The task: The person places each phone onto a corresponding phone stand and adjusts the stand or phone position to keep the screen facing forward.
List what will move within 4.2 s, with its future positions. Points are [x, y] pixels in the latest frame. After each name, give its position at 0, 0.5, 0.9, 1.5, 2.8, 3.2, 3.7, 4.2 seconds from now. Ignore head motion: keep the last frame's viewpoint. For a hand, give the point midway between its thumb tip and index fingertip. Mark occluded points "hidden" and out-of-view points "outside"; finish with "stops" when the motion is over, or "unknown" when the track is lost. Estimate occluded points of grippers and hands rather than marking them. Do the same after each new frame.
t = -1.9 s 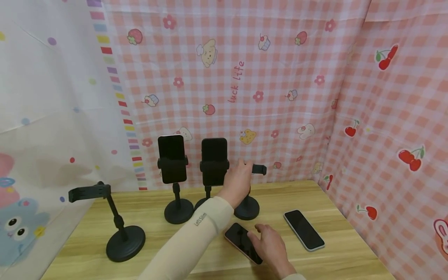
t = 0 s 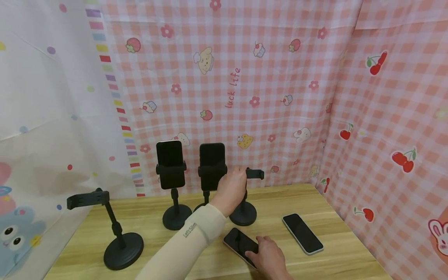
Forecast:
left hand: [243, 175] [240, 176] [240, 177] [238, 190] [219, 209] [215, 213] [211, 215] [211, 215]
right hand: [249, 242] [249, 244] [250, 247] [250, 250] [252, 254] stops

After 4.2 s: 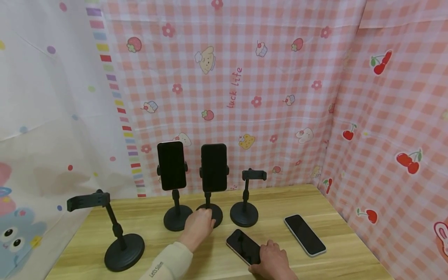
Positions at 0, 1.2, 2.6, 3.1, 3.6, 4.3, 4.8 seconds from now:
black-screen phone with pink edge: [246, 248] [248, 250] [258, 249] [259, 239] [257, 229] [260, 222] [262, 218]
right hand: [254, 257] [257, 259] [263, 260] [263, 253] [260, 243] [259, 231] [260, 227]

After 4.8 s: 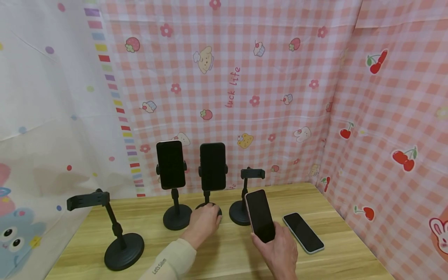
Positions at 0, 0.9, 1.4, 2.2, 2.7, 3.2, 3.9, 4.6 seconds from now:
black-screen phone with pink edge: [260, 216] [261, 209] [261, 204] [258, 191] [255, 182] [253, 177] [253, 173] [258, 172]
left hand: [219, 211] [228, 202] [234, 197] [237, 190] [238, 185] [239, 177] [242, 174] [248, 174]
right hand: [259, 225] [258, 219] [257, 213] [252, 199] [250, 192] [248, 186] [248, 183] [253, 181]

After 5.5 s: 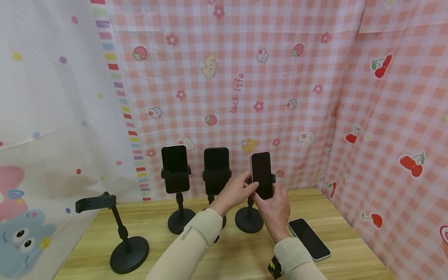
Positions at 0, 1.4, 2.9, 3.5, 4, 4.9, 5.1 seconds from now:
left hand: [254, 179] [253, 178] [248, 174] [250, 178] [247, 175] stops
right hand: [257, 186] [257, 183] [261, 182] [264, 171] [263, 173] stops

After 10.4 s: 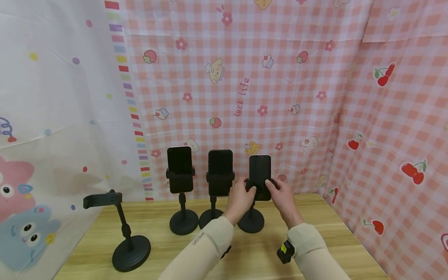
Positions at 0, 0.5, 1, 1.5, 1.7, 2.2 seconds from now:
left hand: [251, 181] [249, 189] [250, 193] [248, 203] [246, 207] [237, 220]
right hand: [265, 177] [265, 182] [265, 190] [263, 200] [263, 206] [259, 221]

